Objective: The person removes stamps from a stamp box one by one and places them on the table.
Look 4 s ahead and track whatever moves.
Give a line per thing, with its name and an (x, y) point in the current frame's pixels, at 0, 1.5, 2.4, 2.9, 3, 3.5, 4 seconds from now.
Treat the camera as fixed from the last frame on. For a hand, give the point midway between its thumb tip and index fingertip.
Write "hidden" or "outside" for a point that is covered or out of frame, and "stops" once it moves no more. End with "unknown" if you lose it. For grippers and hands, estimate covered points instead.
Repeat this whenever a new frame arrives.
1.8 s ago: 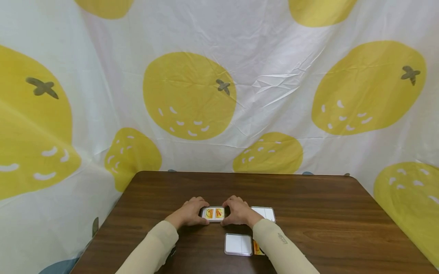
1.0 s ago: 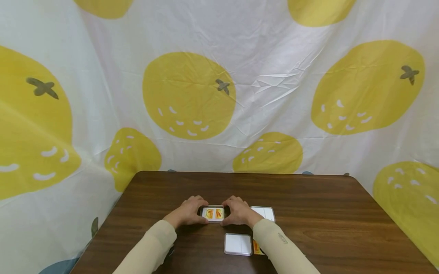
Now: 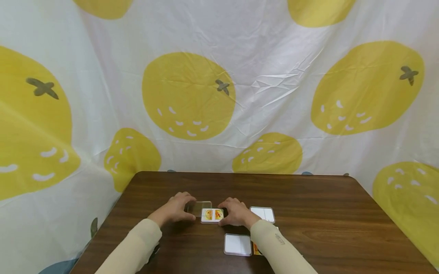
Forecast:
clear plastic box lid: (200, 209) (174, 211) (167, 213) stops
left hand: (200, 205) (176, 208) (169, 208) (175, 203) (176, 202) (187, 198) (200, 198)

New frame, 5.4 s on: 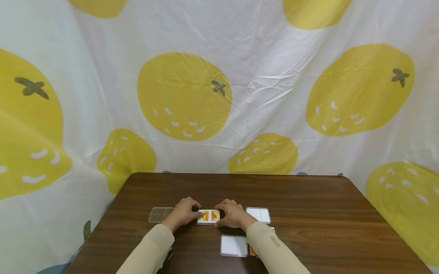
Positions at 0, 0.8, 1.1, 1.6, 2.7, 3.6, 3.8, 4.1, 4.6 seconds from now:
yellow and orange stamp: (204, 216) (205, 215) (204, 214) (204, 213) (203, 211) (196, 212) (194, 214) (193, 219) (192, 227)
left hand: (205, 208) (205, 207) (205, 207) (206, 206) (203, 205) (197, 207) (195, 209) (194, 213) (194, 220)

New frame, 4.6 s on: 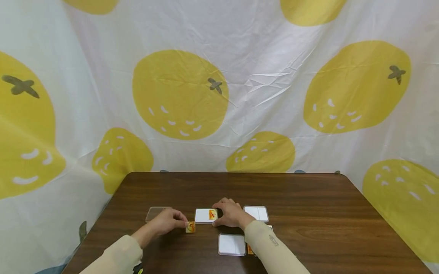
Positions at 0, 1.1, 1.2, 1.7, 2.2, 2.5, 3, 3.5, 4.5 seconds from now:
left hand: (192, 220) (190, 221) (190, 221) (190, 220) (194, 215) (197, 211) (204, 205) (209, 204) (213, 207)

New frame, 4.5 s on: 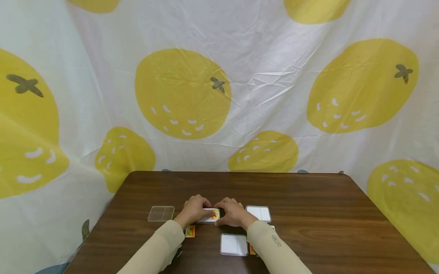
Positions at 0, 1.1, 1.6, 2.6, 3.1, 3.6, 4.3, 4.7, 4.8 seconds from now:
yellow and orange stamp: (215, 215) (213, 213) (212, 212) (212, 212) (210, 212) (209, 211) (206, 211) (204, 213) (204, 214)
left hand: (215, 206) (213, 206) (213, 206) (212, 205) (211, 204) (209, 204) (206, 205) stops

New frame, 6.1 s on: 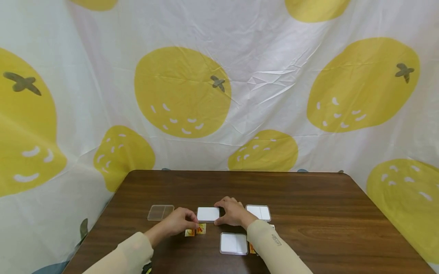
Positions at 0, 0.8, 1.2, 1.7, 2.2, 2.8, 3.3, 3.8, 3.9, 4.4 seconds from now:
left hand: (202, 221) (203, 221) (202, 219) (199, 214) (191, 208) (177, 205) (168, 206) stops

